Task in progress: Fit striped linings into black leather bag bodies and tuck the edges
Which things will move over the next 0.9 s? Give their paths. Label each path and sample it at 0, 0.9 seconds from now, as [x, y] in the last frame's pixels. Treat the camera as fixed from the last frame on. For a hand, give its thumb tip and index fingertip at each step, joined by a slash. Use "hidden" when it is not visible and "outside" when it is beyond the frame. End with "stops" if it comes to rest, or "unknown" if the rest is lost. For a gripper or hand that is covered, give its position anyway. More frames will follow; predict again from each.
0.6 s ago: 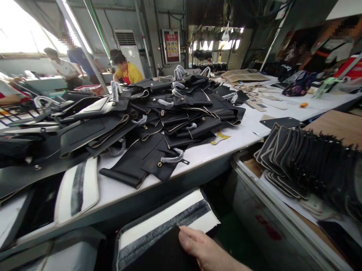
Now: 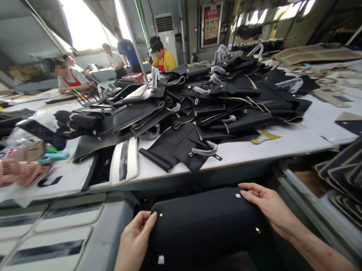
left hand: [158, 214]/[157, 221] [153, 209]/[153, 206]

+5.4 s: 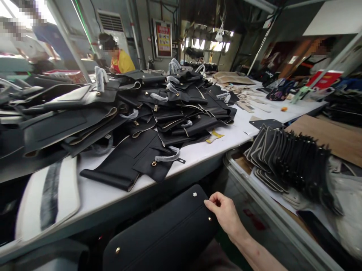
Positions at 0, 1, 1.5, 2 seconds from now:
black leather bag panel with studs and striped lining: [161, 235] [165, 243] [171, 239] [168, 243]

